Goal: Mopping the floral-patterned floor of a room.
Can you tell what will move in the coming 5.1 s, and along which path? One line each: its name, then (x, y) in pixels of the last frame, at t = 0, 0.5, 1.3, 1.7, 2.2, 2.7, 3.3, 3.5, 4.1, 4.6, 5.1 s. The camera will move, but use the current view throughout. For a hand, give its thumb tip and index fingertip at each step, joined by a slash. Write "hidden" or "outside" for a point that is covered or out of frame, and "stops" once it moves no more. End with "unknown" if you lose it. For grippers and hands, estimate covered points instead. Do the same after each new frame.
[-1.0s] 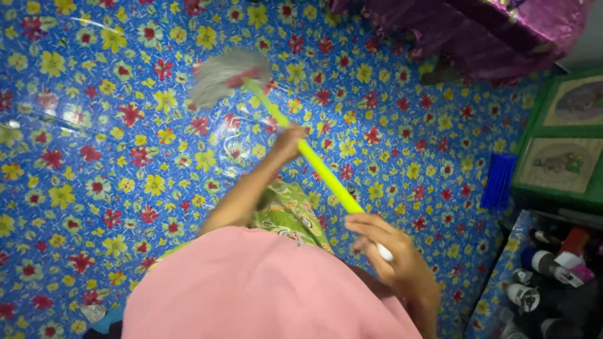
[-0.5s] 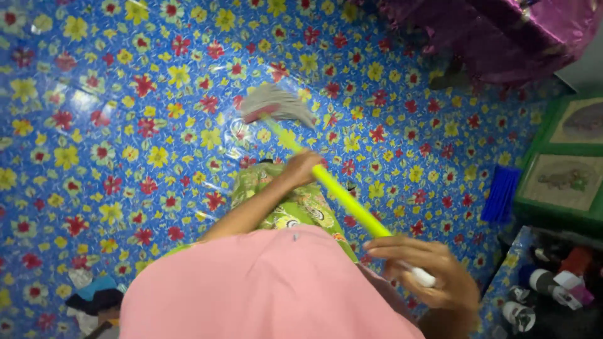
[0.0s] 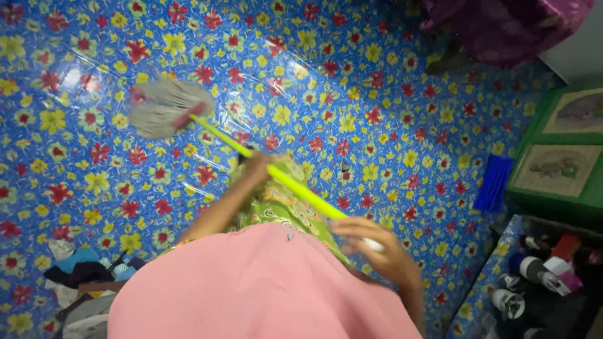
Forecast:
string mop with yellow handle: (256, 158) (338, 181) (269, 212) (287, 220) (273, 229) (368, 264) (303, 234) (375, 261) (314, 198) (351, 220) (314, 182)
left hand: (271, 159)/(270, 168) (341, 188)/(346, 185) (279, 224)/(283, 223) (287, 227)/(290, 222) (264, 233)/(266, 226) (350, 262)/(354, 261) (283, 226)/(284, 227) (352, 256)/(356, 254) (296, 197)/(298, 194) (358, 230)/(344, 223) (318, 184)/(318, 179)
right hand: (349, 239)/(332, 232) (400, 295)/(384, 276) outside/(309, 330) outside outside/(335, 332) outside outside outside (360, 322)/(352, 310) outside/(409, 333) (395, 280)/(381, 271)

